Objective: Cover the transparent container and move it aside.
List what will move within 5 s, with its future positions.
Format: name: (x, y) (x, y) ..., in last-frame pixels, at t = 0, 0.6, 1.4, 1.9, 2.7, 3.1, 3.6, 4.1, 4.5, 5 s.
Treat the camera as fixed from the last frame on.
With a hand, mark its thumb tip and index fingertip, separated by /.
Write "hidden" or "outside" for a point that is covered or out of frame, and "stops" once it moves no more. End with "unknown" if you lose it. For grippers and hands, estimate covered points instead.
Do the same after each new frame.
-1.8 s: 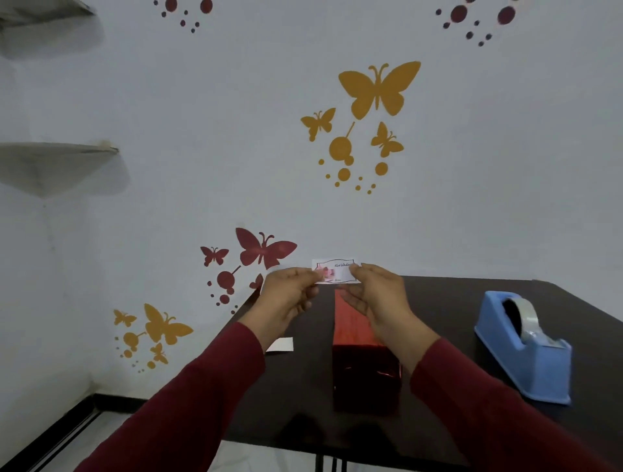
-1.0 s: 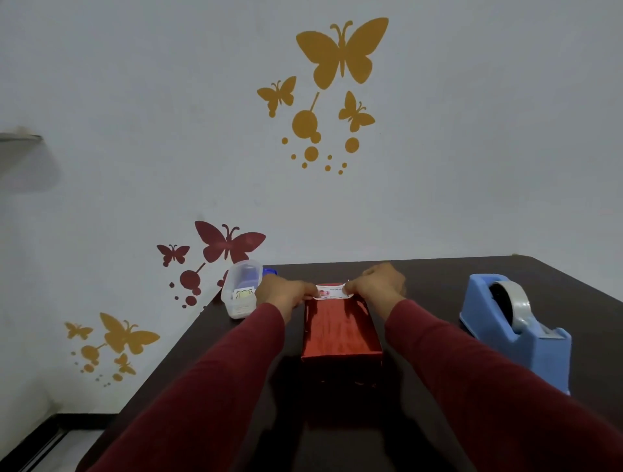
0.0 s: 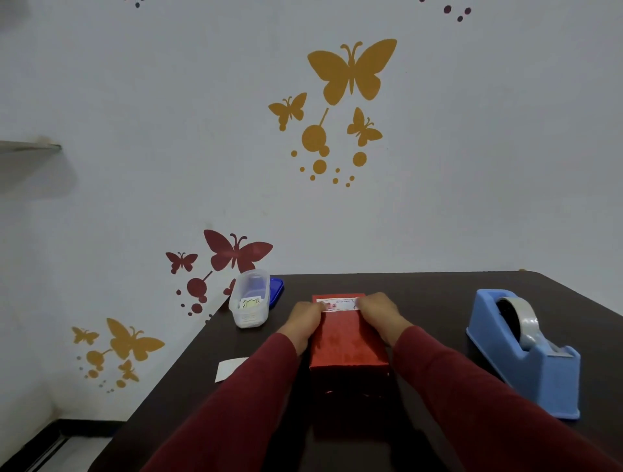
transparent plastic container: (250, 299) (249, 299) (212, 289) (225, 262) (293, 234) hidden hidden hidden (253, 263) (251, 290)
blue oval lid: (274, 289) (274, 289) (254, 283) (247, 252) (303, 218) (292, 216) (290, 230) (283, 239) (256, 238) (254, 273)
left hand: (325, 306)/(326, 312) (241, 292)/(231, 295) (215, 272)/(213, 280) (221, 232)/(218, 245) (281, 204)/(291, 215) (261, 179)/(279, 239) (259, 144)/(289, 198) (254, 166)/(281, 212) (248, 231)/(251, 236) (236, 282)/(240, 283)
right hand: (357, 303)/(359, 308) (293, 276)/(291, 275) (251, 284)/(259, 280) (226, 230)/(237, 227) (327, 193)/(304, 218) (329, 181)/(308, 225) (318, 172)/(297, 226) (289, 166)/(279, 208) (267, 236)/(267, 244) (258, 279)/(262, 277)

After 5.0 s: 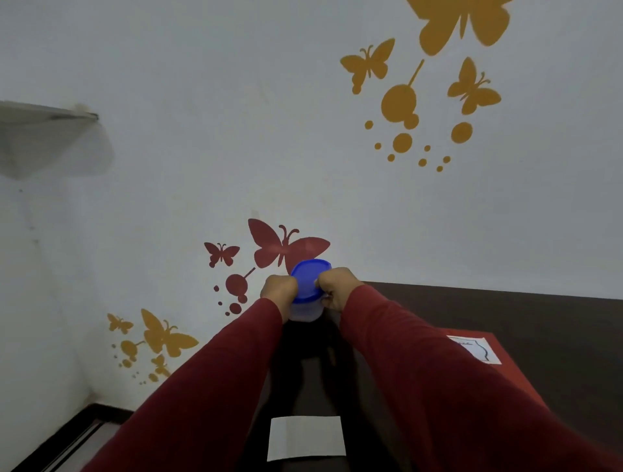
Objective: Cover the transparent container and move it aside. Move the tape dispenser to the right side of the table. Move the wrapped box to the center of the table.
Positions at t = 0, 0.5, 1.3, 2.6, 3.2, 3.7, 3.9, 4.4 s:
small printed gift label: (473, 349) (473, 349) (473, 349) (473, 349) (473, 349) (506, 301) (499, 299) (490, 297)
red wrapped box: (501, 380) (501, 380) (501, 380) (501, 380) (501, 380) (497, 337) (503, 332) (511, 340)
left hand: (288, 289)/(292, 290) (325, 250)/(334, 255) outside outside (444, 428)/(444, 425) (493, 367)/(529, 362) (491, 348)/(510, 346) (467, 349)/(485, 363)
right hand: (316, 288)/(319, 284) (369, 253)/(365, 251) outside unknown

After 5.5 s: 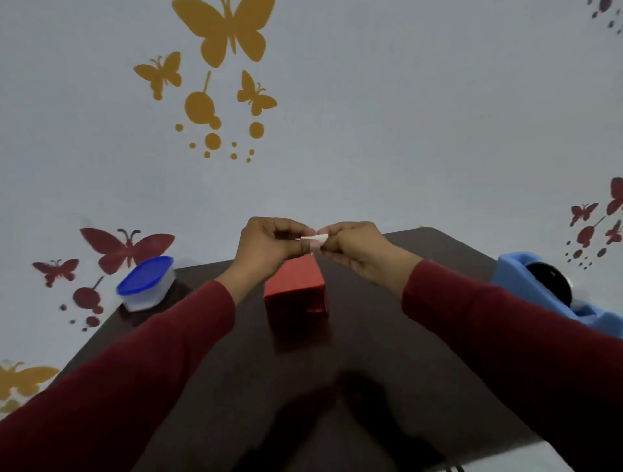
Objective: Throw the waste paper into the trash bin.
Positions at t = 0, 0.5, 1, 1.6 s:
white backing paper: (313, 239) (363, 172) (488, 99) (586, 176)
left hand: (316, 245)/(311, 234) (367, 138)/(366, 135) (527, 28)/(513, 23) outside
right hand: (326, 252)/(317, 240) (372, 136)/(367, 143) (523, 51)/(521, 35) outside

